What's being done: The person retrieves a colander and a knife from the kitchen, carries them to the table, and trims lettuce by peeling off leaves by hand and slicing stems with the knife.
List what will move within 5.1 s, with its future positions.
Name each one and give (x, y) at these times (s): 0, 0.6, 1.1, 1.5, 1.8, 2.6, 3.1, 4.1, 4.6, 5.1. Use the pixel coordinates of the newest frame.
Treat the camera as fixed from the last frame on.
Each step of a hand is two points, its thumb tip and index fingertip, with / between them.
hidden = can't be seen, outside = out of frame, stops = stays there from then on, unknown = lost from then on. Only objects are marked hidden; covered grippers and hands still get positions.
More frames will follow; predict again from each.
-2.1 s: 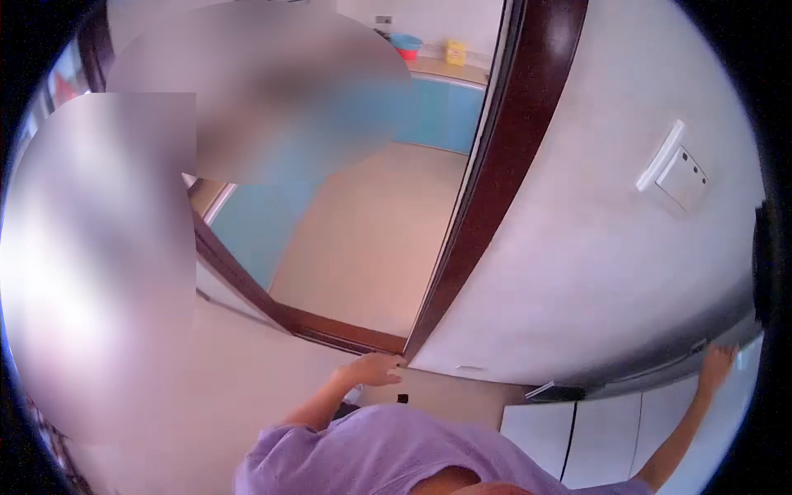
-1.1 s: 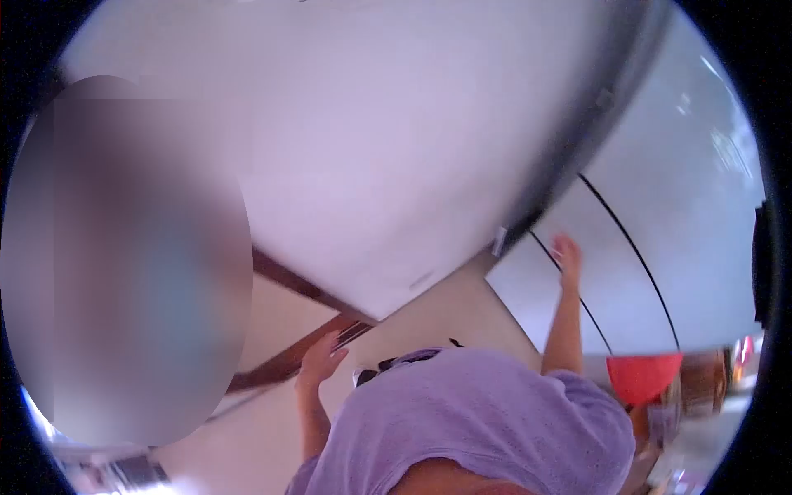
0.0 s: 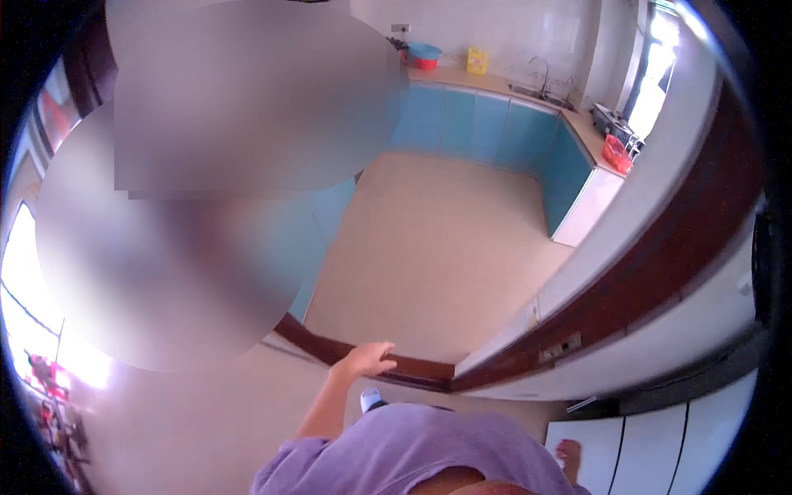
blue plastic colander: (424, 52) (424, 52) (424, 52) (424, 52) (424, 52) (424, 52) (457, 52) (525, 60) (524, 65) (535, 59)
left hand: (393, 365)/(391, 347) (369, 260)/(370, 251) (362, 158)/(356, 152) (382, 128)/(377, 126) (420, 87)/(419, 85) (432, 53)/(429, 59) (426, 57)/(422, 55) (511, 60)/(508, 55) (522, 79)/(519, 76) (535, 74)/(533, 72)
right hand: (567, 439)/(565, 440) (446, 304)/(447, 319) (469, 216)/(473, 223) (487, 185)/(487, 189) (506, 207)/(505, 209) (514, 120)/(513, 123) (501, 128)/(500, 132) (606, 124)/(609, 128) (646, 127)/(651, 132) (654, 137)/(658, 139)

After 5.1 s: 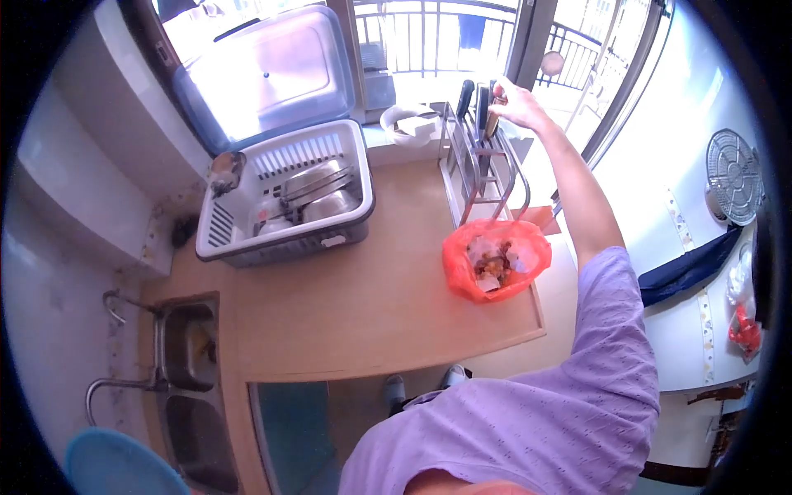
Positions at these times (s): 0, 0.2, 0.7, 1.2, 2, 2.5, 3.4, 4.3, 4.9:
blue plastic colander: (121, 467) (119, 454) (82, 352) (624, 271) (683, 361) (677, 347) (707, 426) (727, 399) (730, 387)
knife with a gold handle: (491, 124) (492, 125) (633, 194) (618, 399) (622, 434) (624, 424) (661, 466) (701, 432) (707, 413)
left hand: (172, 473)/(165, 473) (168, 478)/(161, 475) (143, 412)/(133, 405) (535, 339)/(530, 323) (512, 195)/(488, 143) (515, 185)/(491, 138) (714, 428)/(711, 435) (655, 374)/(651, 377) (676, 371)/(672, 374)
right hand: (493, 105)/(498, 95) (497, 98)/(502, 90) (681, 161)/(668, 149) (642, 375)/(646, 353) (663, 413)/(659, 414) (662, 402)/(660, 400) (684, 459)/(681, 460) (715, 424)/(713, 426) (720, 408)/(719, 409)

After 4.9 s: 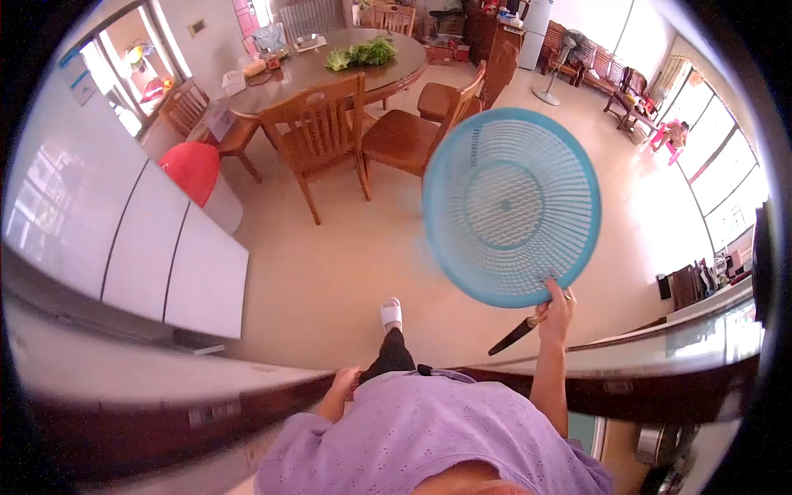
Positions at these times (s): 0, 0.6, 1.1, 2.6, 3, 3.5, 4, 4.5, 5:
blue plastic colander: (511, 207) (553, 102) (524, 31) (297, 77) stops
knife with a gold handle: (519, 332) (534, 199) (519, 98) (322, 93) (384, 78) (547, 145) (601, 157) (625, 138) (560, 64)
wooden slat-back chair: (319, 134) (319, 134) (315, 127) (231, 152) (242, 130) (259, 122) stops
left hand: (358, 362)/(361, 370) (350, 218)/(342, 221) (305, 96)/(297, 125) (205, 123)/(209, 128) (220, 96)/(207, 89) (412, 45)/(405, 32) (489, 37)/(485, 26) (503, 81)/(498, 96) (495, 90)/(496, 93)
right hand: (549, 278)/(547, 281) (572, 168)/(571, 173) (545, 72)/(542, 76) (319, 72)/(321, 79) (388, 58)/(387, 63) (569, 128)/(567, 132) (617, 146)/(616, 151) (632, 125)/(633, 129) (544, 53)/(542, 54)

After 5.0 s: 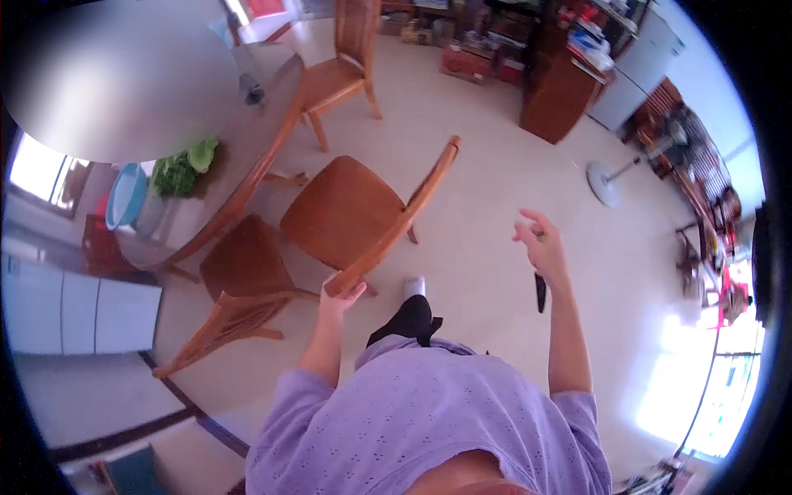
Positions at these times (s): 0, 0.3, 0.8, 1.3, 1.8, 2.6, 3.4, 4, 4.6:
knife with a gold handle: (541, 287) (496, 177) (456, 63) (544, 51) (585, 91) (643, 100) (679, 159) (659, 161) (593, 139)
wooden slat-back chair: (365, 223) (379, 207) (375, 134) (377, 104) (378, 110) stops
gray pedestal fan: (646, 155) (646, 155) (646, 155) (646, 155) (646, 155) (646, 155) (659, 156) (668, 152) (669, 210)
left hand: (336, 273)/(346, 271) (346, 273)/(357, 275) (363, 182)/(370, 180) (398, 107)/(399, 105) (408, 121)/(413, 118) (636, 111)/(643, 122) (667, 148)/(664, 146) (679, 166)/(681, 167) (673, 186)/(678, 197)
right hand: (518, 226)/(520, 216) (449, 136)/(451, 141) (414, 39)/(415, 40) (518, 33)/(516, 34) (577, 71)/(575, 76) (637, 105)/(641, 100) (678, 158)/(677, 160) (663, 163)/(660, 166) (601, 145)/(595, 149)

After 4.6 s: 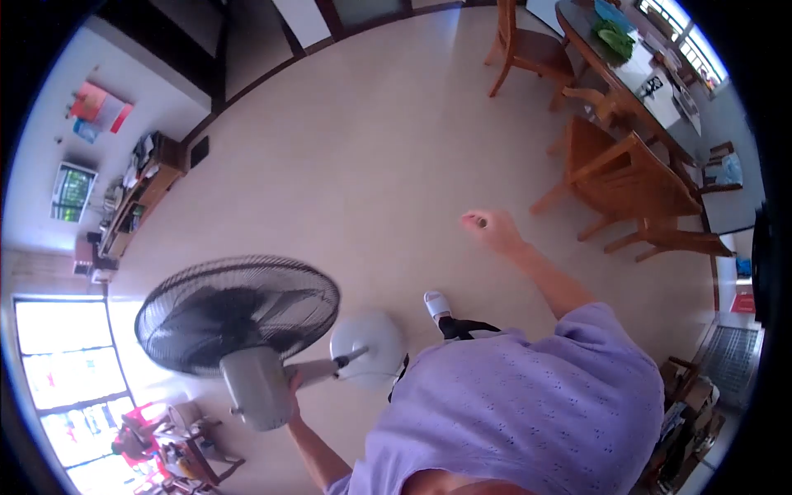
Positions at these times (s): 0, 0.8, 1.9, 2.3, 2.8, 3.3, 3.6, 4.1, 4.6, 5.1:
knife with a gold handle: (481, 223) (566, 265) (422, 194) (423, 199) (423, 194) (582, 240) (665, 138) (707, 158) (688, 142) (646, 66)
gray pedestal fan: (266, 359) (413, 170) (407, 149) (411, 140) (412, 140) (423, 136) stops
left hand: (276, 369)/(258, 365) (392, 192)/(383, 173) (405, 198)/(397, 179) (416, 191)/(410, 173) (416, 192)/(411, 173) (403, 257)/(395, 244) (519, 232)/(508, 228) (593, 138)/(583, 129) (551, 69)/(543, 67) outside
right hand: (465, 223)/(466, 219) (553, 256)/(556, 256) (412, 203)/(412, 178) (409, 211)/(413, 186) (412, 211)/(411, 185) (559, 202)/(556, 198) (679, 126)/(666, 120) (728, 169)/(717, 162) (708, 158)/(702, 158) (663, 74)/(658, 74)

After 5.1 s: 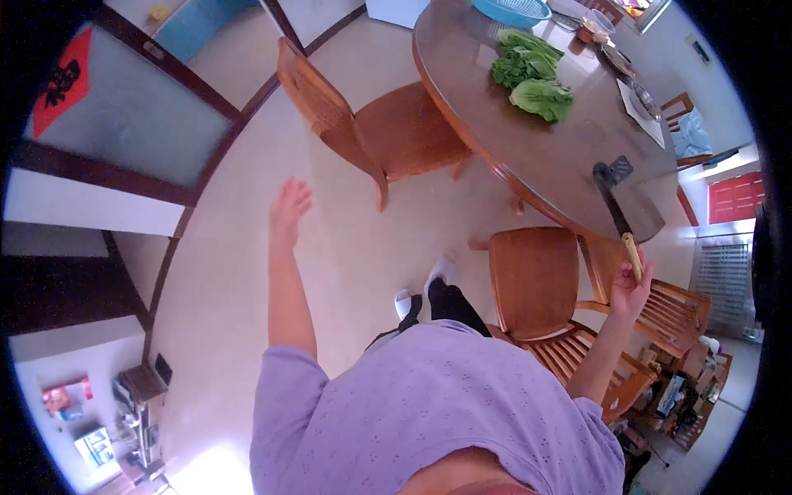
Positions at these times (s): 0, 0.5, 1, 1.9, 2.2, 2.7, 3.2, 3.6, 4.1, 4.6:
knife with a gold handle: (621, 225) (622, 139) (621, 157) (602, 133) (640, 184) (622, 247) (594, 187) (584, 178) (577, 174) (583, 177)
wooden slat-back chair: (365, 124) (355, 128) (356, 118) (371, 121) (383, 104) (383, 104) hidden hidden hidden hidden
left hand: (297, 182)/(296, 178) (295, 85)/(278, 84) (294, 76)/(293, 77) (293, 69)/(280, 66) (435, 132)/(431, 137) (450, 138)/(455, 134) (420, 89)/(425, 94) (399, 87)/(402, 93) (361, 101)/(367, 106) (384, 79)/(385, 80)
right hand: (652, 262)/(641, 248) (644, 173)/(638, 166) (623, 169)/(620, 167) (592, 134)/(594, 130) (624, 180)/(630, 179) (609, 236)/(615, 239) (580, 175)/(586, 182) (572, 167)/(576, 175) stops

